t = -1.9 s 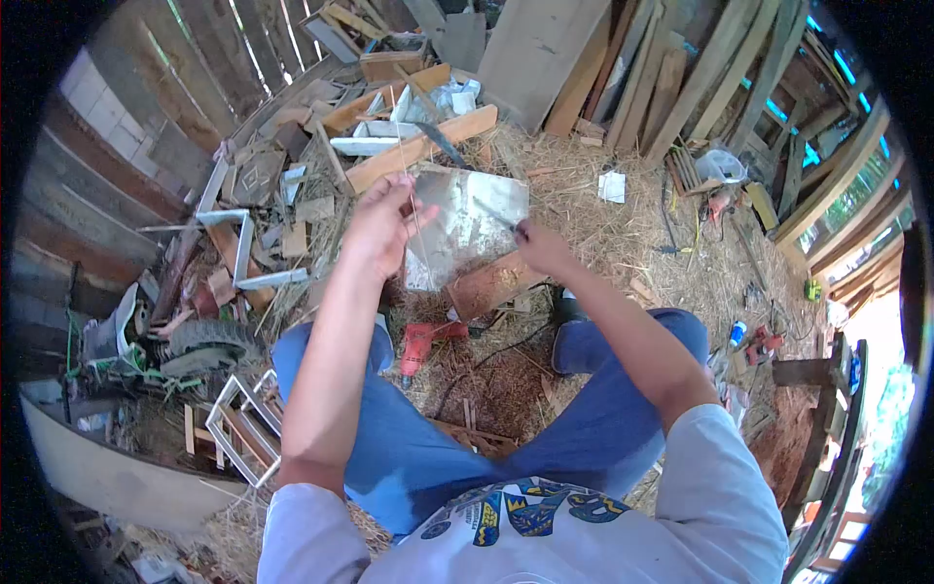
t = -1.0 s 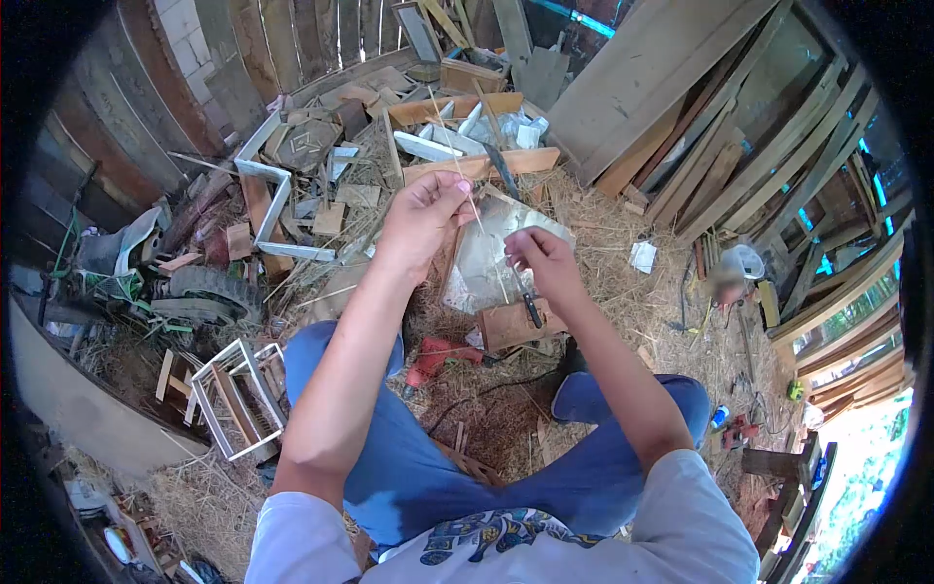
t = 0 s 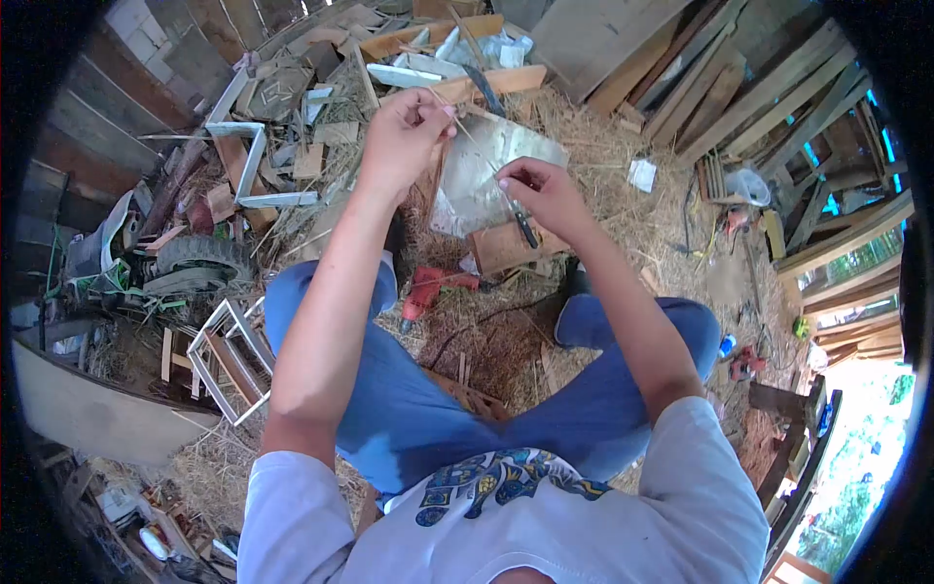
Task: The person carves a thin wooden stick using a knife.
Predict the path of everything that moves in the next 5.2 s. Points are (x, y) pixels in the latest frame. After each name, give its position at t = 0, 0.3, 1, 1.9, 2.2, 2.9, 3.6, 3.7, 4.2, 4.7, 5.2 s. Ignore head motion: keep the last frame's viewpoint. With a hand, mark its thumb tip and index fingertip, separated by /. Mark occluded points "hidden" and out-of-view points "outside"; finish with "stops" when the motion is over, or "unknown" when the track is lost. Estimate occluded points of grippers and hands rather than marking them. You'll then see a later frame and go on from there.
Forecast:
thin wooden stick: (457, 123) (475, 151) (463, 242) (477, 220) (481, 216) (454, 234) (426, 254) (425, 257) (422, 253) stops
black-handled knife: (517, 215) (513, 199) (514, 212) (495, 248) (494, 242) (503, 252) (503, 247) (498, 252) (506, 256) (499, 247) (508, 263)
left hand: (450, 109)/(451, 109) (485, 169)/(479, 170) (494, 222)/(489, 216) (494, 232)/(492, 227) (493, 234)/(492, 232) (497, 236)/(498, 234) (501, 234)/(501, 233) (504, 237)/(506, 235) (509, 245)/(514, 243) stops
right hand: (503, 185)/(501, 180) (528, 209)/(528, 206) (515, 232)/(521, 232) (497, 269)/(501, 262) (498, 272)/(501, 270) (504, 276)/(507, 270) (503, 277)/(509, 270) (502, 278)/(508, 272) (502, 286)/(513, 279) (502, 270)/(509, 264) (512, 291)/(516, 283)

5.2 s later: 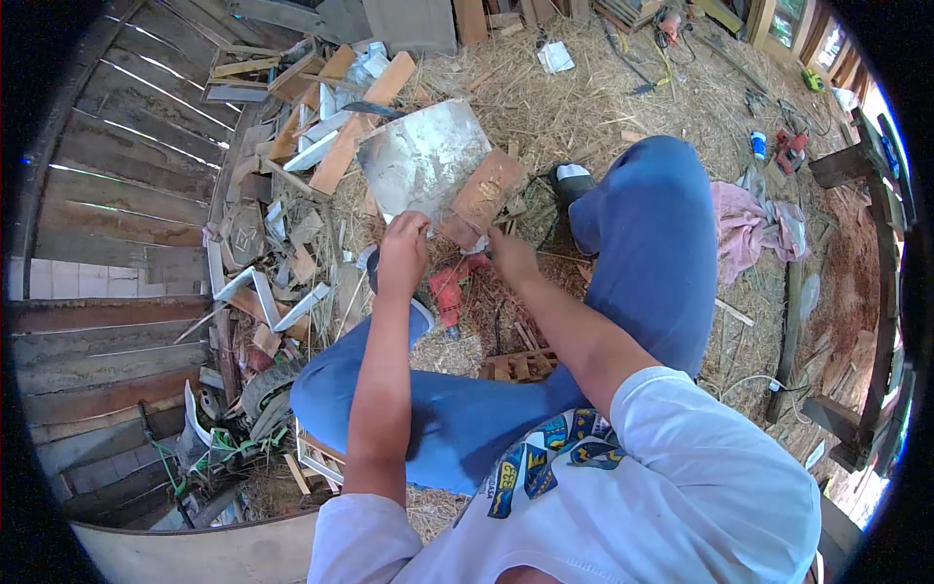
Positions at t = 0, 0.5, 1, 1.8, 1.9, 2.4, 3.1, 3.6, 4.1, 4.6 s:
thin wooden stick: (360, 283) (358, 283) (359, 282) (357, 282) (358, 279) (356, 279) (323, 275) (386, 193) (374, 188) (367, 203)
black-handled knife: (473, 228) (452, 229) (468, 223) (452, 219) (453, 218) (468, 215) (424, 22) outside (410, 100) (375, 145)
left hand: (424, 226)/(424, 222) (425, 225)/(424, 222) (427, 222)/(426, 220) (425, 223)/(424, 220) (427, 225)/(426, 221) (419, 216)/(416, 214) (344, 225)/(340, 225) (330, 214)/(346, 189) (367, 173)/(391, 187) (361, 174)/(383, 192)
right hand: (493, 247)/(493, 238) (470, 248)/(472, 236) (489, 248)/(494, 241) (476, 248)/(479, 237) (476, 248)/(479, 236) (476, 227)/(484, 224) (423, 45)/(413, 53) (410, 51)/(416, 61) (414, 99)/(407, 99) (415, 143)/(420, 128)

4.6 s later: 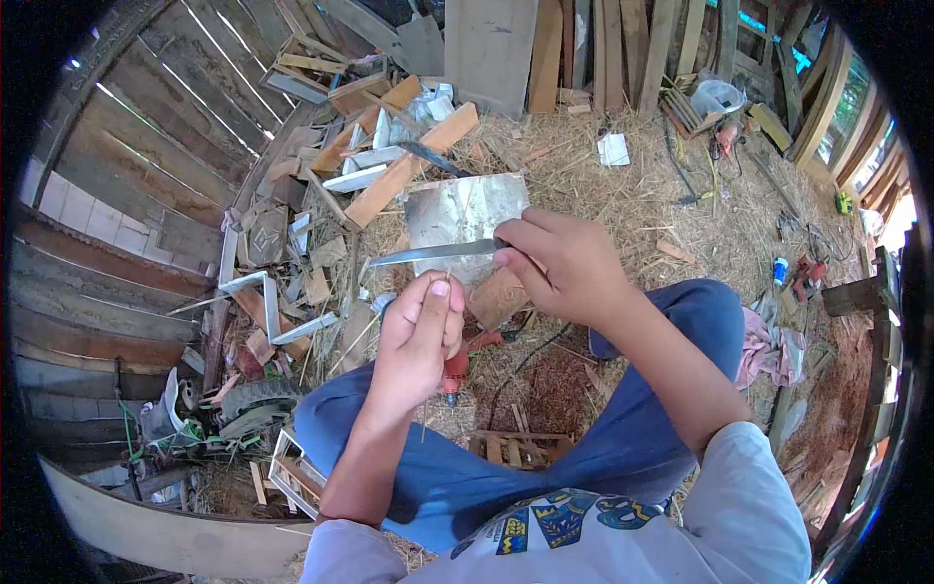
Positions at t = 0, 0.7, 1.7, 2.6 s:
thin wooden stick: (439, 314) (439, 322) (432, 329) (410, 304)
left hand: (439, 282)/(457, 307) (437, 290)/(457, 317) (433, 290)/(450, 311) (398, 274)/(399, 272)
right hand: (500, 264)/(508, 247) (508, 246)/(517, 237) (517, 228)/(525, 222) (500, 264)/(505, 255)

